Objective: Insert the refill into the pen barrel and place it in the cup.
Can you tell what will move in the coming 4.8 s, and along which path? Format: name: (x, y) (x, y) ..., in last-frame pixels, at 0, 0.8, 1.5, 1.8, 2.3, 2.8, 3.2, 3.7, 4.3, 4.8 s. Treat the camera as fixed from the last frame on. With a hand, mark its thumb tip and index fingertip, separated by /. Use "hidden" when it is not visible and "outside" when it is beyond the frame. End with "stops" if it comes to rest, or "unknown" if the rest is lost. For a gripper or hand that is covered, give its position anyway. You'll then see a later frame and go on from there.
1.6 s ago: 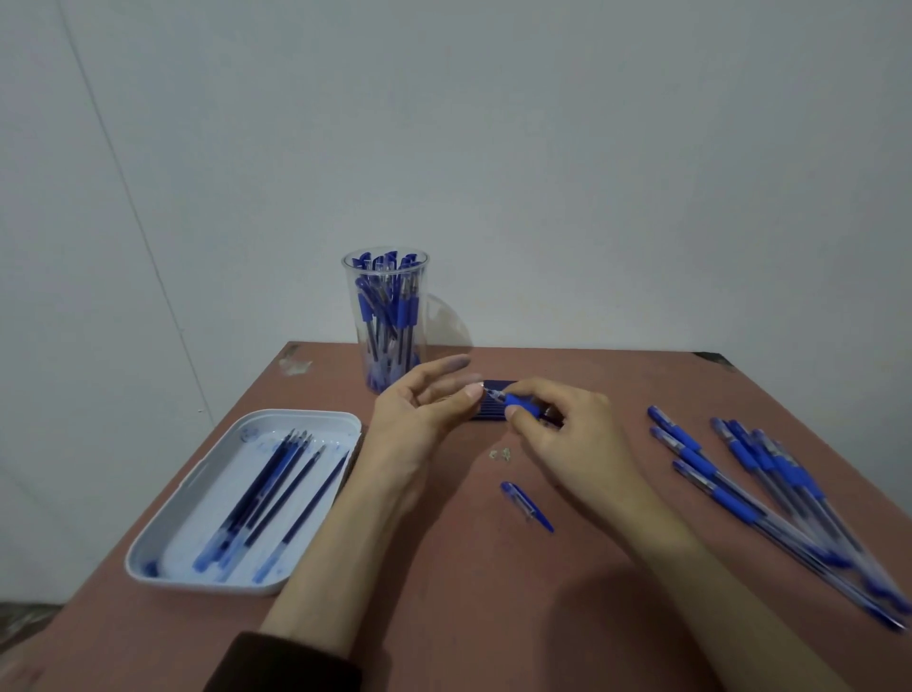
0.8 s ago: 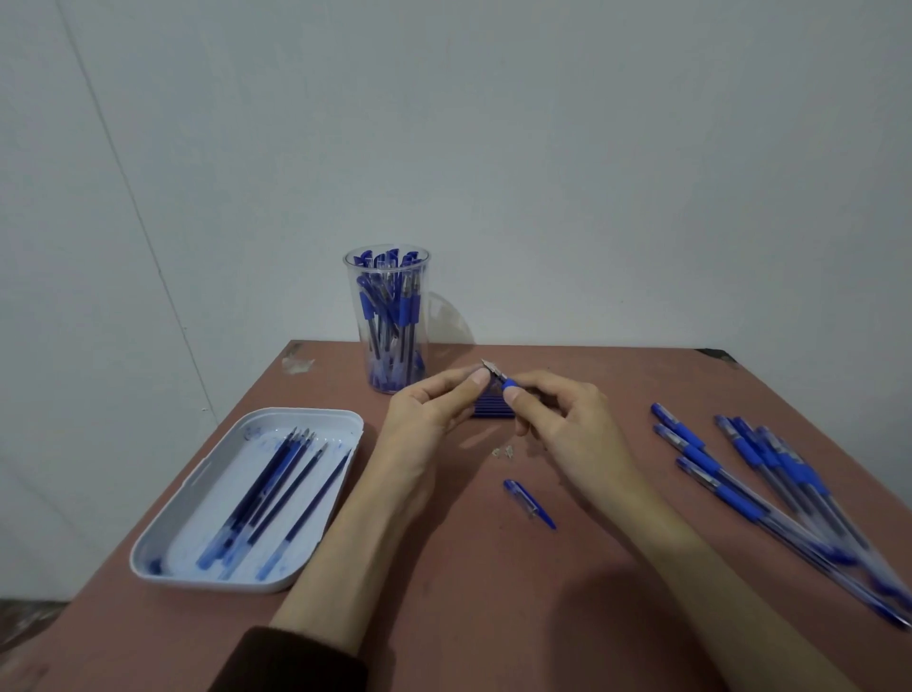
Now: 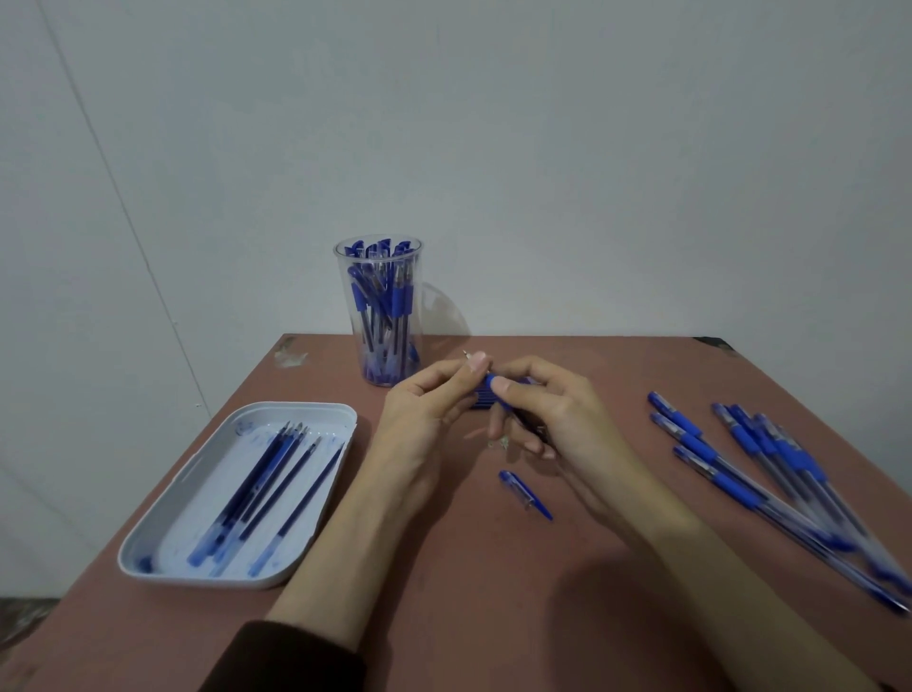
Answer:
blue gel pen: (524, 414) (572, 392) (568, 400) (559, 409) (560, 412) (569, 403) (570, 407) (515, 350) (384, 221) (379, 291)
blue pen cap: (524, 494) (524, 492) (474, 386) (486, 405) (496, 403) (509, 394) (510, 389) (463, 321) (376, 166) hidden
left hand: (495, 363)/(501, 378) (528, 507)/(540, 480) (484, 398)/(486, 375) (500, 419)/(507, 389) (512, 429)/(516, 379) (496, 422)/(494, 364) (494, 421)/(494, 368) (405, 319)/(355, 259) (402, 321)/(350, 281) (400, 320)/(352, 279)
right hand: (492, 381)/(483, 386) (551, 357)/(546, 366) (533, 396)/(528, 394) (523, 411)/(504, 394) (481, 391)/(502, 380) (489, 381)/(531, 358) (495, 372)/(530, 369) (470, 328)/(463, 329) (375, 180)/(378, 161) (366, 228)/(393, 273)

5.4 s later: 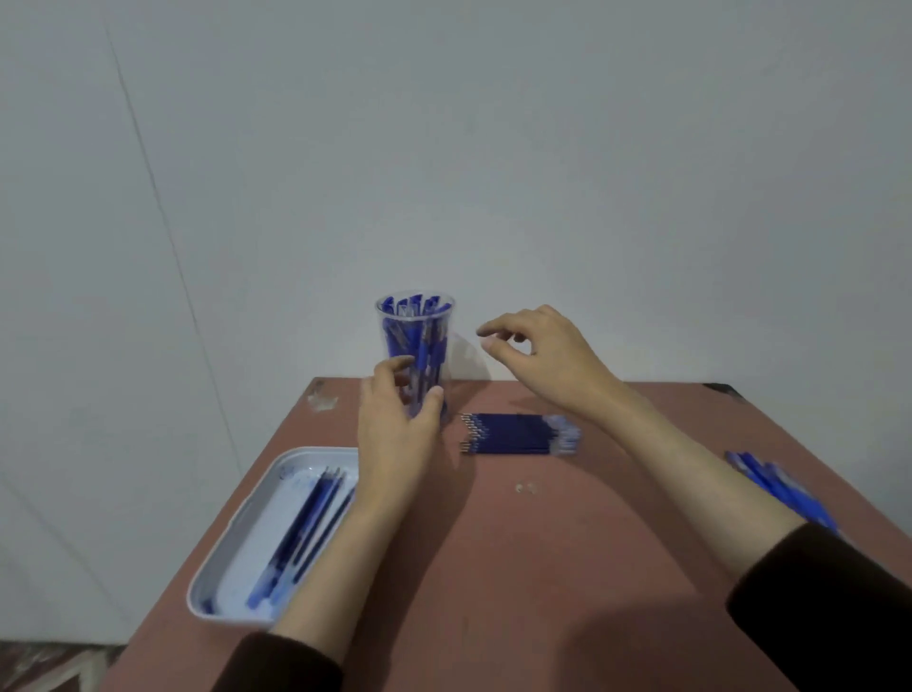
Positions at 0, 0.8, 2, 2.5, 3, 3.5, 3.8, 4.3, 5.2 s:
blue gel pen: hidden (752, 506) (609, 492) (607, 474) (571, 492) (583, 467) (580, 479) (590, 473) (609, 470)
blue pen cap: hidden (680, 457) (520, 474) (556, 536) stops
silver pen tip: hidden hidden hidden (533, 434) (527, 428) (522, 422) (509, 448) (498, 457) (512, 487)
left hand: (436, 389)/(417, 357) (531, 464)/(549, 447) (511, 464)/(516, 446) (536, 506)/(549, 504) (510, 445)/(522, 436) (506, 445)/(499, 409) (508, 448)/(499, 419) (496, 439)/(486, 439) (534, 506)/(536, 462)
right hand: (484, 335)/(471, 331) (689, 456)/(702, 473) (517, 470)/(505, 452) (551, 455)/(542, 442) (522, 452)/(507, 468) (533, 439)/(528, 439) (525, 462)/(520, 454) (538, 464)/(531, 452) (552, 450)/(546, 432)

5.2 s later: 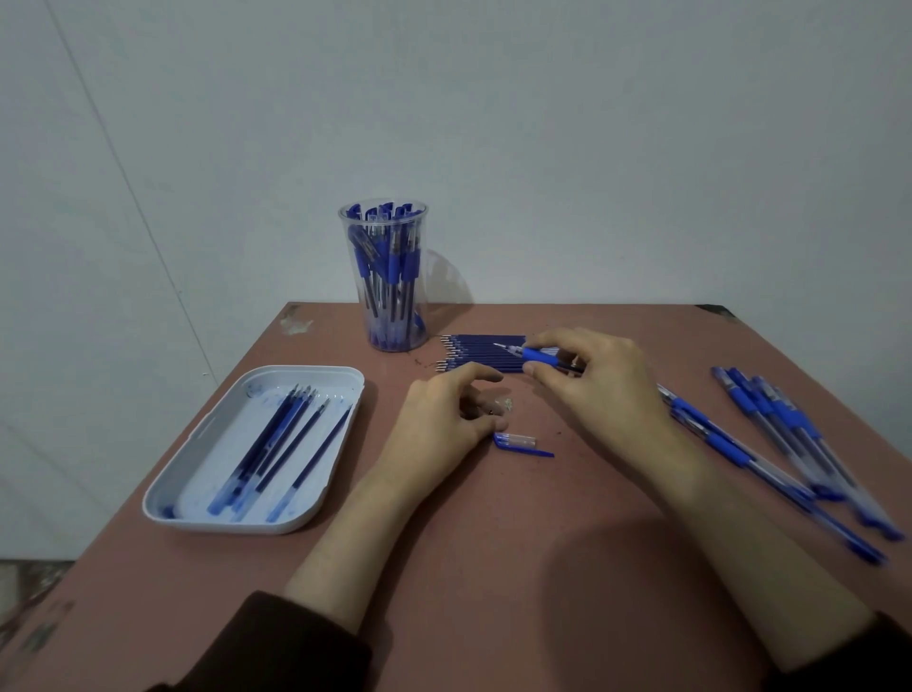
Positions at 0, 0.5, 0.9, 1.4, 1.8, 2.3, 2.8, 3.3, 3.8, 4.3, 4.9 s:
blue gel pen: (577, 368) (563, 379) (644, 356) (547, 335) (527, 316) (534, 324) (549, 384) (539, 370) (541, 373) (544, 376) (542, 358)
silver pen tip: (483, 399) (491, 416) stops
blue ink refill: (506, 348) (484, 364) (478, 337) (467, 332) (490, 322) (498, 329) hidden hidden hidden hidden hidden
blue ink refill: (309, 464) (309, 464) (309, 464) (309, 464) (309, 464) (309, 464) (329, 428) (380, 325) (406, 325) (413, 328) (495, 295)
left hand: (506, 418)/(510, 375) (495, 367)/(496, 362) (423, 333)/(427, 329) (427, 331)/(429, 324) (410, 327)/(418, 325) (418, 333)/(419, 320) (324, 425)/(327, 406) (374, 311)/(385, 301) (393, 313)/(390, 307) (398, 316)/(399, 316) (476, 372)/(491, 354)
right hand: (525, 361)/(521, 344) (507, 377)/(501, 365) (612, 346)/(596, 351) (473, 328)/(460, 332) (489, 319)/(489, 327) (487, 318)/(485, 328) (492, 362)/(487, 373) (491, 352)/(493, 359) (497, 354)/(486, 359) (498, 362)/(482, 359) (509, 331)/(491, 330)

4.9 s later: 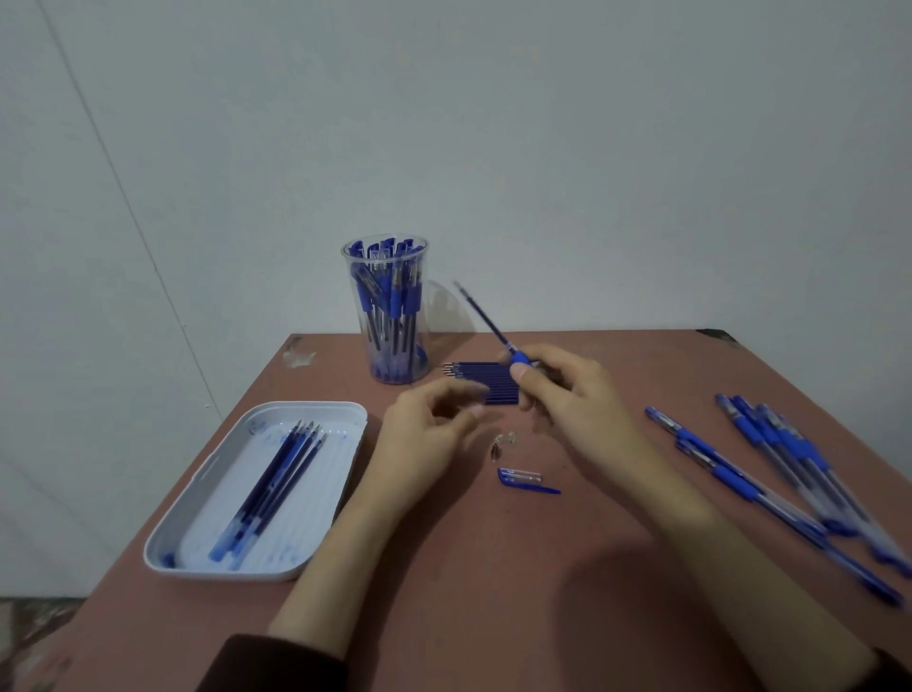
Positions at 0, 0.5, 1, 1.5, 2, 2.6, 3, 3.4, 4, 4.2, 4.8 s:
blue gel pen: (546, 392) (558, 392) (549, 408) (556, 402) (530, 411) (517, 421) (513, 422) (514, 432) (555, 386) (568, 383) (547, 400)
blue pen cap: (526, 481) (526, 481) (526, 481) (526, 481) (526, 481) (526, 481) (526, 481) (526, 481) (529, 482) (498, 439) (478, 411)
silver pen tip: (496, 451) (483, 419) (469, 386) (472, 382) (471, 377) (469, 355) (467, 356) (460, 363) (521, 336) (517, 351) hidden
blue ink refill: (497, 334) (509, 362) hidden hidden hidden hidden hidden hidden hidden hidden hidden
left hand: (480, 406)/(494, 389) (481, 403)/(489, 390) (472, 395)/(474, 372) (463, 385)/(457, 358) (476, 385)/(464, 350) (467, 358)/(480, 361) (475, 367)/(479, 365) (474, 370)/(487, 375) (540, 465)/(536, 437) (508, 444)/(510, 433) (489, 418)/(486, 404)
right hand: (512, 366)/(494, 365) (519, 376)/(503, 375) (504, 398)/(486, 392) (509, 392)/(493, 393) (487, 399)/(490, 397) (492, 376)/(469, 399) (487, 379)/(464, 398) (483, 389)/(458, 406) (530, 357)/(524, 362) (531, 367)/(524, 363) (517, 409)/(500, 406)

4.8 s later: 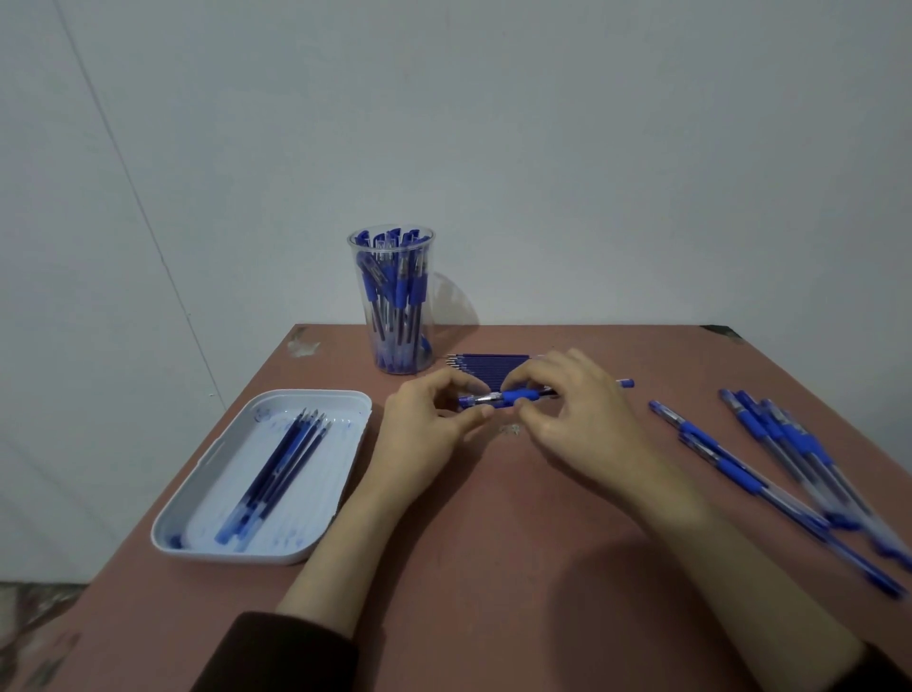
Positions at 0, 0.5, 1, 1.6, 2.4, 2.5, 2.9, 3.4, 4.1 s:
blue gel pen: (551, 391) (557, 400) (558, 399) (486, 222) (397, 277) (397, 285) hidden hidden hidden
blue pen cap: (482, 401) (494, 402) (504, 399) (483, 161) (390, 230) (389, 239) hidden hidden hidden
blue gel pen: (735, 464) (735, 464) (735, 464) (735, 464) (735, 464) (735, 464) (735, 464) (735, 464) (760, 457)
left hand: (493, 409)/(490, 394) (511, 421)/(518, 395) (508, 412)/(517, 390) (418, 307)/(341, 250) (420, 300)/(372, 262) (419, 300)/(371, 264) (403, 311)/(334, 283) (529, 408)/(547, 389) (527, 416)/(559, 410)
right hand: (521, 399)/(504, 397) (480, 395)/(532, 426) (484, 392)/(518, 403) (470, 196)/(468, 188) (380, 227)/(380, 227) (382, 216)/(391, 237) (411, 226)/(404, 203) (622, 404)/(619, 403) (676, 437)/(694, 424)

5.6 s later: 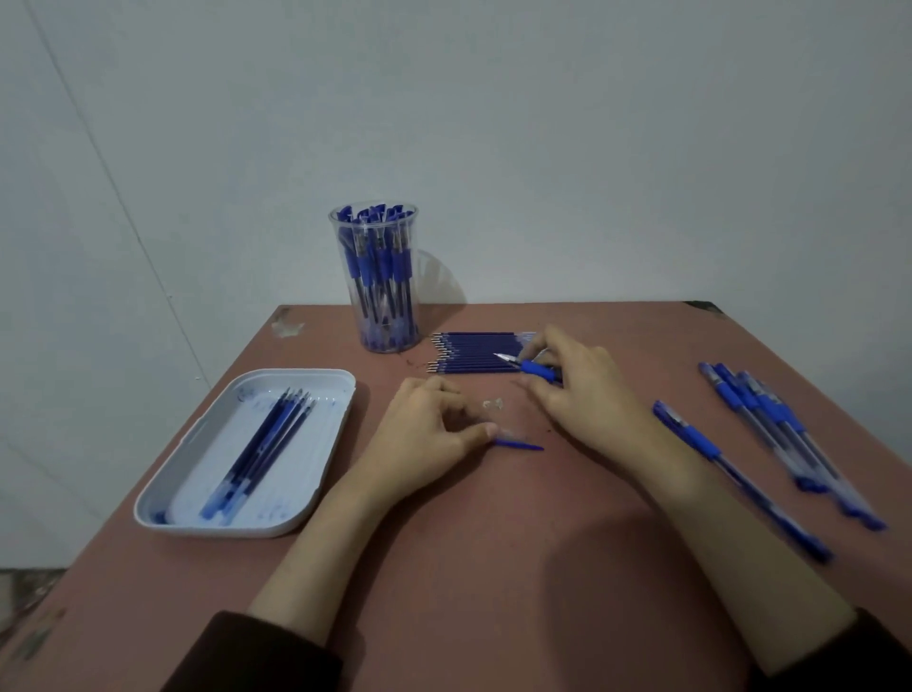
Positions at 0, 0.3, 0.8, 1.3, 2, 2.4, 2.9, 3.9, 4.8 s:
blue gel pen: (566, 382) (534, 393) (512, 384) (521, 378) (563, 365) (558, 372) (565, 371) (546, 374) (541, 401)
silver pen tip: (504, 358) (473, 345) (467, 348) (461, 352) (465, 405) (475, 420) stops
blue ink refill: hidden hidden hidden hidden (499, 339) (494, 346) (482, 354) (476, 367) (479, 378)
left hand: (497, 428)/(495, 424) (475, 361)/(491, 348) (465, 349)/(465, 350) (464, 358)/(455, 322) (477, 406)/(477, 370) (492, 401)/(479, 352) (434, 339)/(443, 343) (418, 340)/(414, 325) (399, 341)/(401, 322)
right hand: (521, 377)/(522, 366) (495, 360)/(481, 385) (463, 368)/(451, 362) (475, 366)/(473, 363) (515, 353)/(516, 340) (510, 362)/(507, 352) (509, 369)/(505, 359) (492, 365)/(481, 364) (490, 385)/(489, 384)

